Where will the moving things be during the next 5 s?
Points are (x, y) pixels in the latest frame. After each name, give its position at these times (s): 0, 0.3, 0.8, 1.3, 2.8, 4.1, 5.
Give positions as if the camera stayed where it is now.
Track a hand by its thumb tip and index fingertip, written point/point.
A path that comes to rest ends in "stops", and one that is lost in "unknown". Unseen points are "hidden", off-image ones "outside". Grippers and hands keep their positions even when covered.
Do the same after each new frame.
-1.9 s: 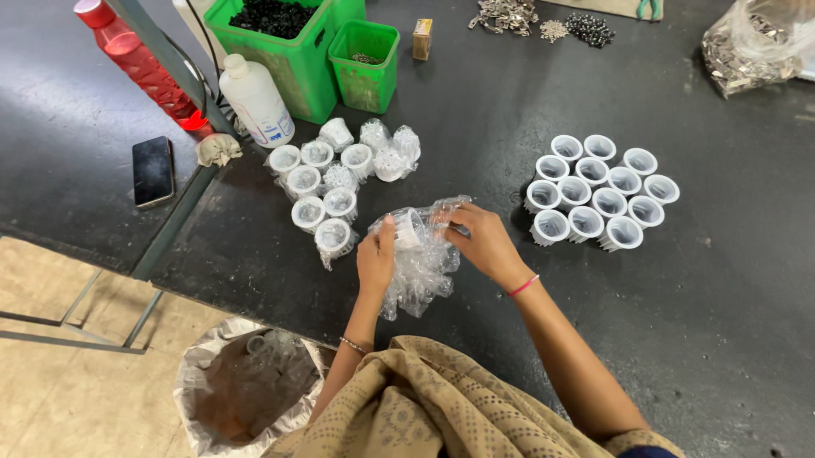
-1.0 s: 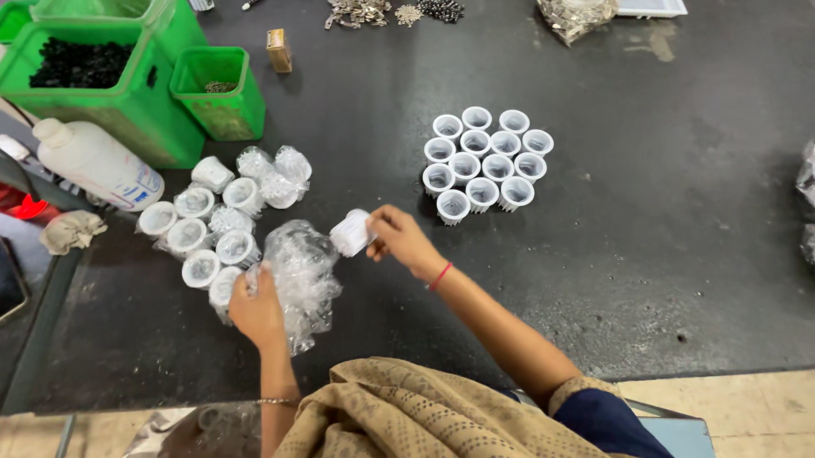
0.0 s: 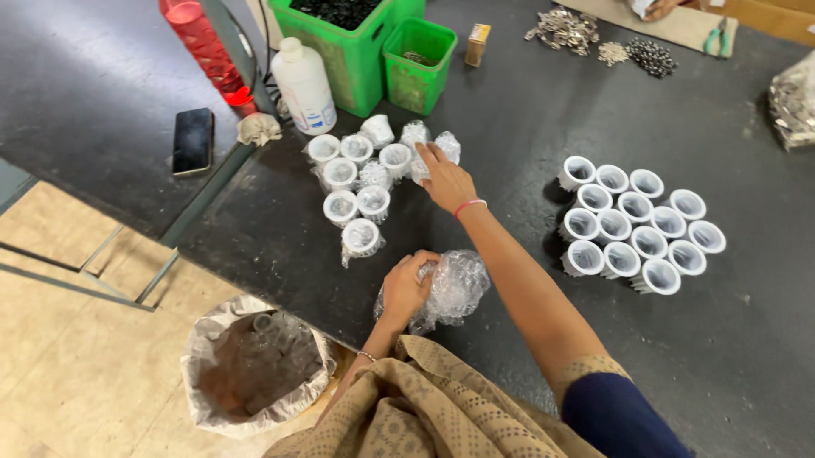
white ribbed plastic cup: (424, 168) (428, 192) (438, 230) (438, 231) (440, 239) (495, 219) (559, 197)
bunch of crumpled clear plastic bags: (448, 288) (450, 289) (444, 294) (431, 298) (429, 296) (414, 279) (453, 312)
small clear plastic bag: (424, 168) (428, 192) (437, 226) (438, 229) (456, 225) (423, 236) (451, 277)
left hand: (433, 273)/(438, 259) (438, 254)/(426, 263) (464, 252)/(415, 215) (423, 230)/(434, 235) (433, 242)/(451, 246) (387, 228)/(396, 222) (413, 260)/(420, 263)
right hand: (425, 182)/(421, 148) (429, 210)/(428, 178) (474, 296)/(456, 275) (464, 302)/(452, 286) (503, 230)/(513, 225) (506, 221)/(505, 220) (464, 304)/(457, 271)

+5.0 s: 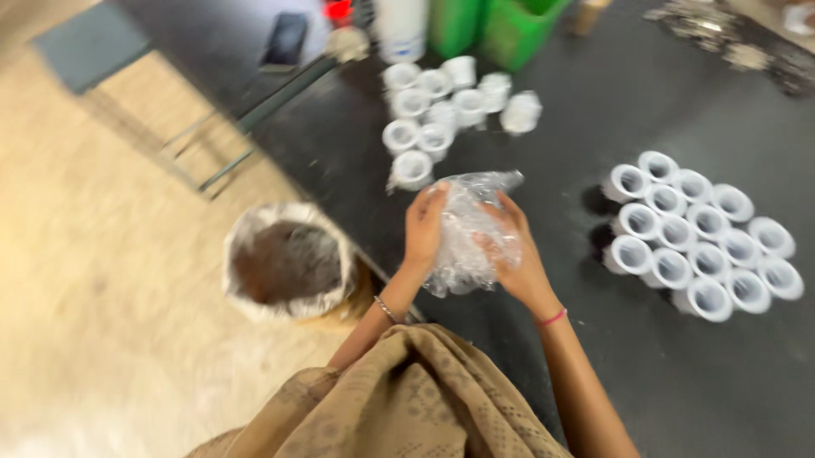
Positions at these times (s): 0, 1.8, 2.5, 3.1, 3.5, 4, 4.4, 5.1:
white ribbed plastic cup: (521, 113) (521, 113) (521, 113) (521, 113) (521, 113) (521, 113) (507, 114) (505, 218)
small clear plastic bag: (521, 113) (521, 113) (521, 113) (521, 113) (521, 113) (521, 113) (507, 114) (502, 218)
left hand: (443, 190)/(450, 197) (302, 249)/(291, 231) (276, 168)/(243, 150) (289, 60)/(240, 34) (304, 58)/(268, 29) (426, 113)/(426, 91) (516, 128)/(529, 81) (496, 199)/(516, 200)

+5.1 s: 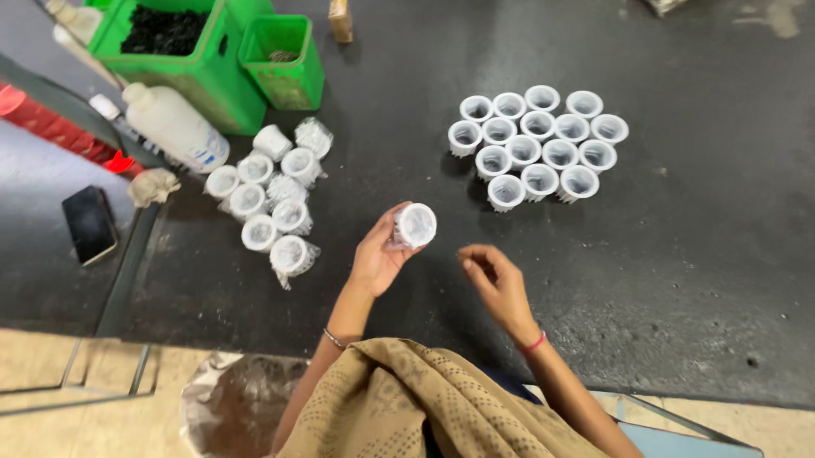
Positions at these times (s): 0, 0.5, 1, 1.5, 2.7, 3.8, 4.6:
white ribbed plastic cup: (414, 225) (429, 240) (460, 241) (420, 225) (426, 233) (455, 207) (460, 164)
small clear plastic bag: (411, 226) (427, 242) (460, 241) (452, 224) (460, 235) (380, 248) (396, 279)
left hand: (392, 220)/(409, 207) (402, 230)/(423, 226) (441, 229)/(450, 227) (402, 216)/(408, 215) (414, 235)/(415, 221) (343, 253)/(332, 249) (399, 285)/(382, 261)
right hand: (467, 265)/(463, 257) (440, 252)/(438, 233) (465, 251)/(458, 238) (492, 223)/(494, 218) (483, 259)/(491, 205) (464, 218)/(465, 215) (404, 281)/(393, 256)

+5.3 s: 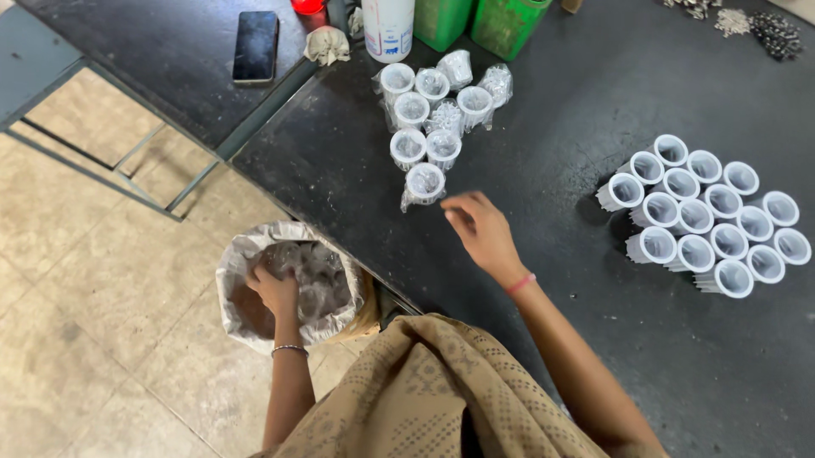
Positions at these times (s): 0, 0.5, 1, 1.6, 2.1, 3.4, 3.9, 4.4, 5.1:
white ribbed plastic cup: (424, 183) (421, 183) (475, 220) (554, 267) (568, 291) (561, 271) (536, 255) (612, 232) (618, 226)
small clear plastic bag: (280, 261) (289, 290) hidden hidden hidden hidden hidden hidden hidden
small clear plastic bag: (423, 186) (415, 185) (478, 219) (574, 276) (645, 311) (674, 319) (628, 301) (481, 253) (414, 225)
left hand: (291, 262)/(261, 249) (397, 212)/(384, 173) (471, 241)/(472, 206) (547, 290)/(553, 253) (551, 278)/(567, 275) (539, 250)/(545, 240) (516, 241)/(520, 231) (401, 193)/(391, 195) (378, 177)/(365, 171)
right hand: (450, 217)/(447, 207) (426, 186)/(428, 184) (502, 234)/(503, 231) (585, 285)/(591, 274) (664, 297)/(664, 297) (581, 295)/(588, 274) (544, 266)/(533, 264) (603, 243)/(607, 234) (438, 150)/(438, 149)

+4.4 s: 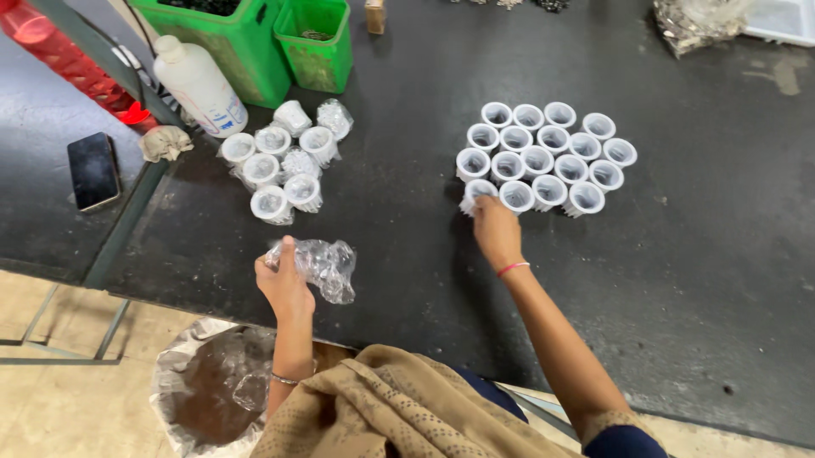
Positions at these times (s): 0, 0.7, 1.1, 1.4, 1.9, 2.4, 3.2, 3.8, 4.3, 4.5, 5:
white ribbed plastic cup: (303, 191) (304, 191) (316, 204) (359, 230) (399, 229) (394, 218) (397, 222) (438, 126) (461, 112) stops
white ribbed plastic cup: (318, 144) (318, 144) (318, 144) (318, 144) (318, 144) (318, 144) (318, 144) (318, 144) (318, 144) (321, 139) (352, 192)
small clear plastic bag: (321, 266) (210, 269) (364, 269) (364, 269) (364, 269) (364, 269) (364, 269) (364, 269) (308, 273) (306, 275) (332, 269)
small clear plastic bag: (303, 191) (304, 191) (316, 204) (360, 228) (424, 224) (412, 209) (420, 214) (335, 241) (345, 238) (348, 249) (364, 247)
small clear plastic bag: (318, 144) (318, 144) (318, 144) (318, 144) (318, 144) (318, 144) (318, 144) (318, 144) (318, 144) (321, 139) (352, 192)
left hand: (283, 241)/(277, 248) (254, 236)/(241, 236) (320, 233)/(294, 208) (371, 254)/(360, 212) (400, 252)/(393, 214) (398, 237)/(389, 207) (386, 226)/(385, 219) (318, 227)/(301, 228) (341, 254)/(338, 249) (339, 250)/(334, 247) (330, 199)/(349, 196)
right hand: (475, 208)/(476, 200) (304, 189)/(305, 188) (321, 200)/(324, 199) (372, 234)/(373, 231) (466, 224)/(463, 228) (434, 222)/(441, 212) (410, 241)/(413, 226) (433, 131)/(437, 129) (356, 151)/(346, 132) (334, 158)/(323, 143) (362, 207)/(365, 198)

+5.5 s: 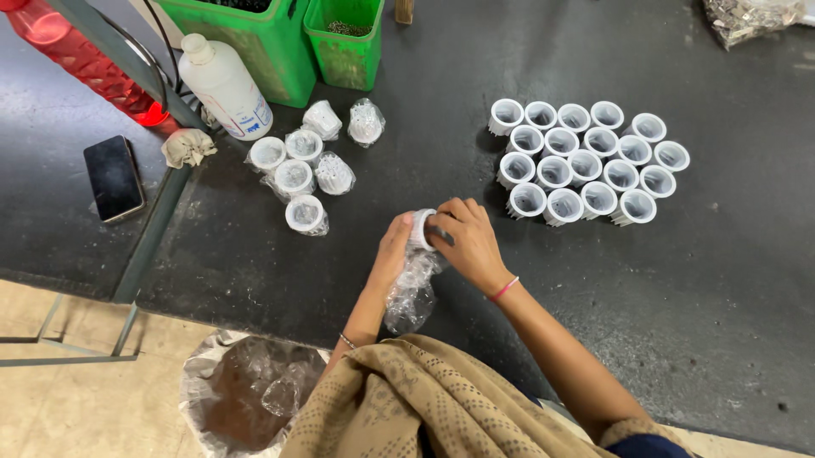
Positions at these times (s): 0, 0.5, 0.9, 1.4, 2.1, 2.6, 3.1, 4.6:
white ribbed plastic cup: (422, 229) (409, 224) (404, 220) (426, 232) (416, 234) (421, 229) (434, 185) (486, 135)
white cup wrapped in clear plastic: (365, 122) (365, 122) (365, 122) (365, 122) (365, 122) (365, 122) (365, 122) (417, 225)
small clear plastic bag: (422, 229) (436, 208) (437, 208) (449, 230) (441, 222) (439, 228) (373, 210) hidden
left hand: (404, 217)/(422, 215) (385, 211)/(401, 209) (377, 208)/(393, 202) (403, 218)/(414, 211) (395, 219)/(405, 211) (413, 237)/(397, 213) (350, 231)/(342, 243) (421, 234)/(411, 206)
right hand: (429, 237)/(428, 225) (489, 191)/(494, 190) (494, 208)/(491, 198) (471, 234)/(475, 223) (448, 253)/(457, 193) (436, 226)/(431, 226) (445, 182)/(446, 188) (436, 237)/(426, 203)

